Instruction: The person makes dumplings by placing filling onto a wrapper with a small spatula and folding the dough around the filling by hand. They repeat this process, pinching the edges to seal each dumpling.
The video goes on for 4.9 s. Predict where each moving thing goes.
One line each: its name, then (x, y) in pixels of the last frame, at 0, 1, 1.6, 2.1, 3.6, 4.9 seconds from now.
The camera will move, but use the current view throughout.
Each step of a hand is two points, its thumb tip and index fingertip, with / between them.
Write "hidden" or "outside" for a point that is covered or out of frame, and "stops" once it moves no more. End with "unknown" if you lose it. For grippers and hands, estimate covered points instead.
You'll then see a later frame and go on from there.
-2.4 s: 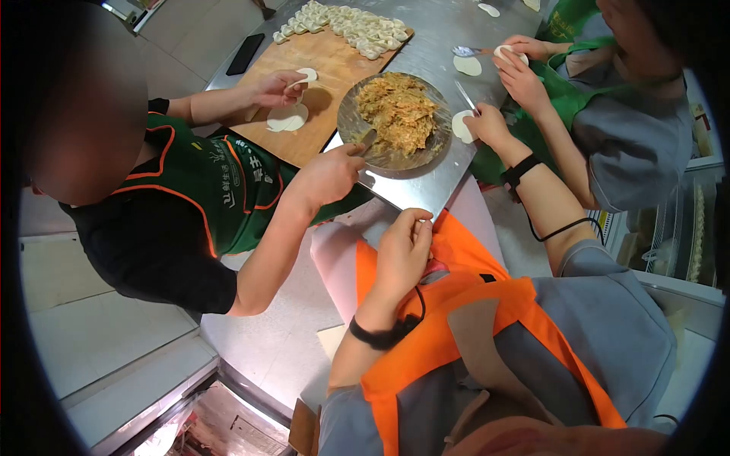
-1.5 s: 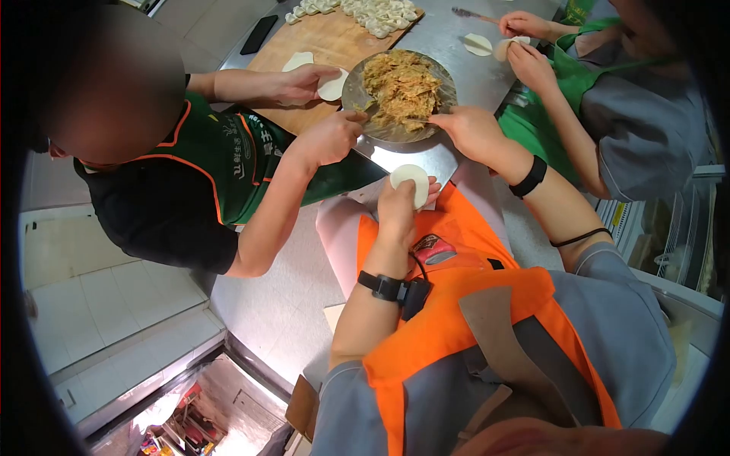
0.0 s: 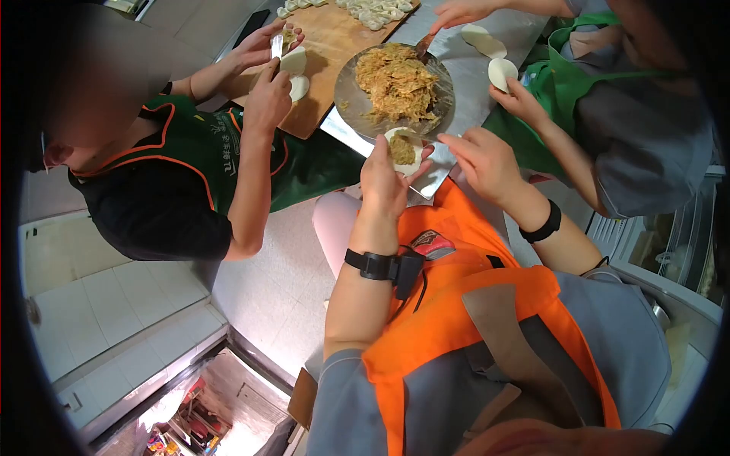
small metal spatula: (431, 140) (441, 150) (457, 124) (461, 159) (503, 138) (447, 111)
white dumpling wrapper: (403, 150) (417, 164) (410, 181) (420, 200) (438, 191) (421, 134)
left hand: (377, 137)/(407, 135) (401, 153)/(430, 151) (433, 185)/(421, 160) (428, 190)/(434, 163) (445, 206)/(412, 193) (422, 155)/(412, 134)
right hand: (459, 154)/(446, 139) (439, 160)/(438, 151) (445, 169)/(440, 158) (439, 191)/(454, 181) (465, 179)/(449, 168) (430, 121)/(430, 113)

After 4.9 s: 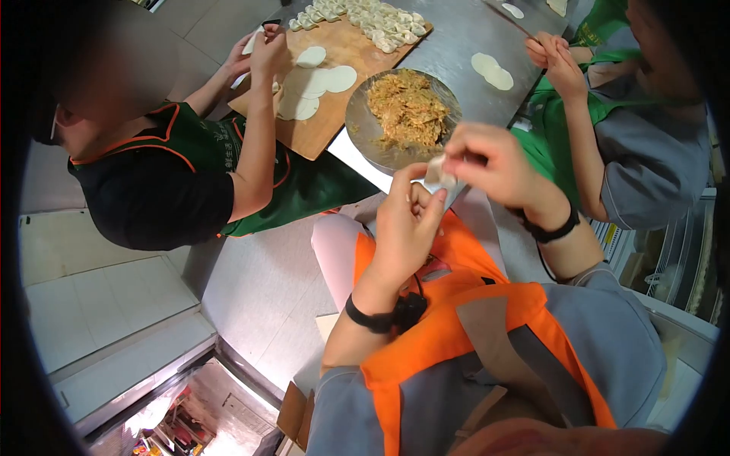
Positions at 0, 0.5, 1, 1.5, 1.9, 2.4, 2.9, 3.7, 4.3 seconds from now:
small metal spatula: (468, 155) (365, 16) (325, 8) outside (501, 75) (470, 154) (442, 146) (427, 159) (423, 193)
white dumpling wrapper: (439, 174) (374, 34) (341, 14) hidden hidden hidden hidden hidden hidden
white dumpling wrapper: (500, 79) (500, 79) (500, 79) (500, 79) (489, 85) (439, 192) (411, 207) (380, 195) (398, 190)
left hand: (438, 194)/(429, 173) (385, 185)/(390, 180) (357, 184)/(360, 179) (375, 180)/(379, 176) (426, 226)/(430, 224) (443, 192)/(448, 185) (413, 205)/(418, 193) (360, 186)/(381, 178) (378, 181)/(401, 171)
right hand: (450, 163)/(450, 155) (377, 27)/(381, 25) (335, 9)/(339, 6) (433, 8)/(441, 10) (497, 85)/(505, 87) (462, 188)/(457, 187) (471, 153)/(455, 143) (462, 172)/(446, 160) (457, 207)/(444, 194)

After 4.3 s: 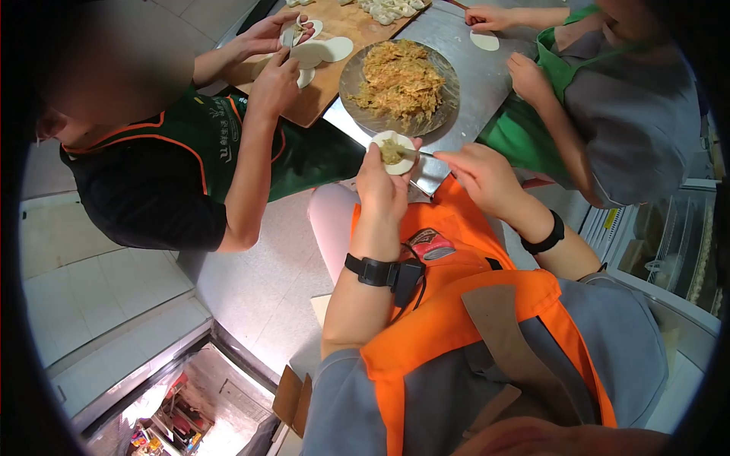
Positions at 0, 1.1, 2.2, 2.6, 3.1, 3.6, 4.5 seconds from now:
small metal spatula: (419, 153) (438, 132) (445, 194) (456, 169) (523, 169) (489, 155) (482, 137)
white dumpling wrapper: (394, 153) (424, 164) (468, 252) (461, 245) (454, 203) (458, 195) (463, 201)
left hand: (373, 144)/(396, 135) (407, 158)/(434, 149) (451, 214)/(488, 226) (437, 208)/(484, 193) (473, 213)/(448, 174) (440, 203)/(432, 195) (428, 186)/(441, 184)
right hand: (454, 167)/(441, 154) (446, 151)/(445, 144) (461, 231)/(452, 206) (480, 215)/(465, 198) (475, 182)/(461, 172) (469, 180)/(462, 171) (474, 178)/(471, 174)

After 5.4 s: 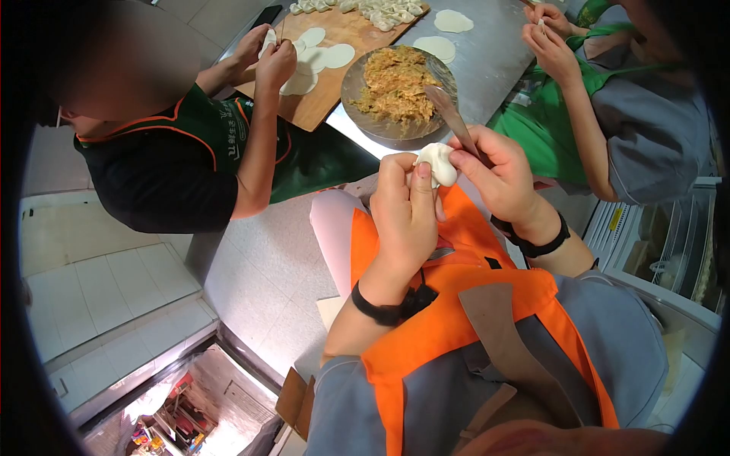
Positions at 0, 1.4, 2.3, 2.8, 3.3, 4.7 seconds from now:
small metal spatula: (453, 120) hidden (437, 32) (472, 75) (458, 124) (474, 119)
white dumpling wrapper: (436, 165) (349, 6) hidden hidden hidden hidden
white dumpling wrapper: hidden hidden (427, 52) (467, 101) (441, 143) (397, 176)
white dumpling wrapper: hidden hidden hidden (465, 113) (441, 153) (424, 156)
left hand: (422, 164)/(425, 168) (367, 149)/(370, 145) (413, 175)/(415, 175) (431, 191)/(434, 191) (430, 185)/(436, 182) (387, 176)/(395, 160)
right hand: (455, 156)/(452, 152) (348, 2)/outside (429, 43)/(450, 48) (466, 97)/(471, 96) (444, 131)/(446, 130) (476, 150)/(473, 170)

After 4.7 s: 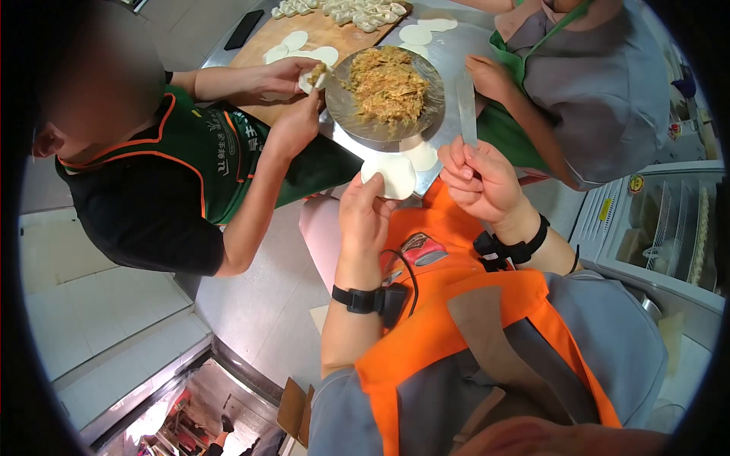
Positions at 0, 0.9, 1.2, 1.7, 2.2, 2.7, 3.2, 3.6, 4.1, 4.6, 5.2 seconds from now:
small metal spatula: (467, 113) (444, 122) (407, 108) (399, 139) (393, 143) (396, 151) (387, 150) (388, 178) (425, 115) (430, 152) (415, 195)
white dumpling wrapper: (388, 176) (397, 184) (391, 181) (382, 169) (371, 145) (372, 166) (378, 158) (387, 157) (399, 176) (407, 183) (436, 244)
left hand: (378, 176)/(385, 160) (391, 175)/(402, 170) (383, 172)/(394, 162) (362, 159)/(382, 154) (346, 142)/(370, 127) (346, 155)/(368, 150) (355, 142)/(376, 141) (365, 151)/(387, 143) (419, 179)/(408, 164) (408, 178)/(416, 154) (420, 210)/(441, 195)
right hand: (469, 144)/(468, 165) (448, 132)/(443, 133) (438, 117)/(423, 106) (424, 142)/(412, 140) (428, 160)/(412, 149) (424, 150)/(416, 149) (430, 160)/(416, 150) (419, 168)/(414, 159) (418, 156)/(414, 147) (423, 174)/(428, 168) (425, 217)/(419, 203)

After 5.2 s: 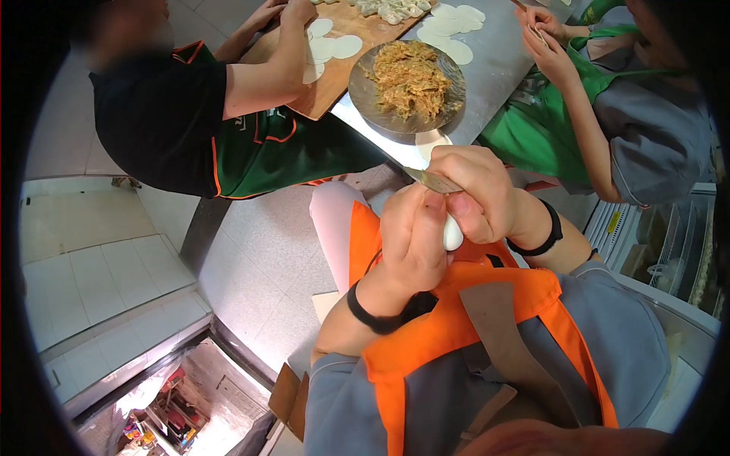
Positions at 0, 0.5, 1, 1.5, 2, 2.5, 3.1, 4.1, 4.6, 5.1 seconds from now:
small metal spatula: (435, 180) (441, 152) (439, 98) outside outside (468, 38) (456, 129) (435, 117) (416, 136) (465, 101)
white dumpling wrapper: (452, 229) (435, 192) (432, 149) (389, 12) (383, 13) hidden hidden hidden hidden hidden
white dumpling wrapper: (432, 144) (432, 144) (432, 144) (432, 144) (432, 144) (432, 144) (431, 155) (409, 165) (399, 132) (396, 152)
left hand: (440, 193)/(460, 182) (430, 164)/(434, 139) (416, 147)/(413, 146) (405, 155)/(413, 155) (413, 146)/(406, 145) (424, 155)/(416, 154) (428, 151)/(425, 149) (408, 154)/(415, 152) (374, 125)/(400, 113) (376, 140)/(397, 137)
right hand: (443, 202)/(438, 188) (439, 164)/(440, 168) (437, 133)/(433, 137) (393, 8)/(397, 7) (378, 1)/(378, 1) (476, 66)/(468, 65) (452, 151)/(454, 148) (462, 121)/(450, 117) (455, 156)/(435, 137) (495, 117)/(485, 108)

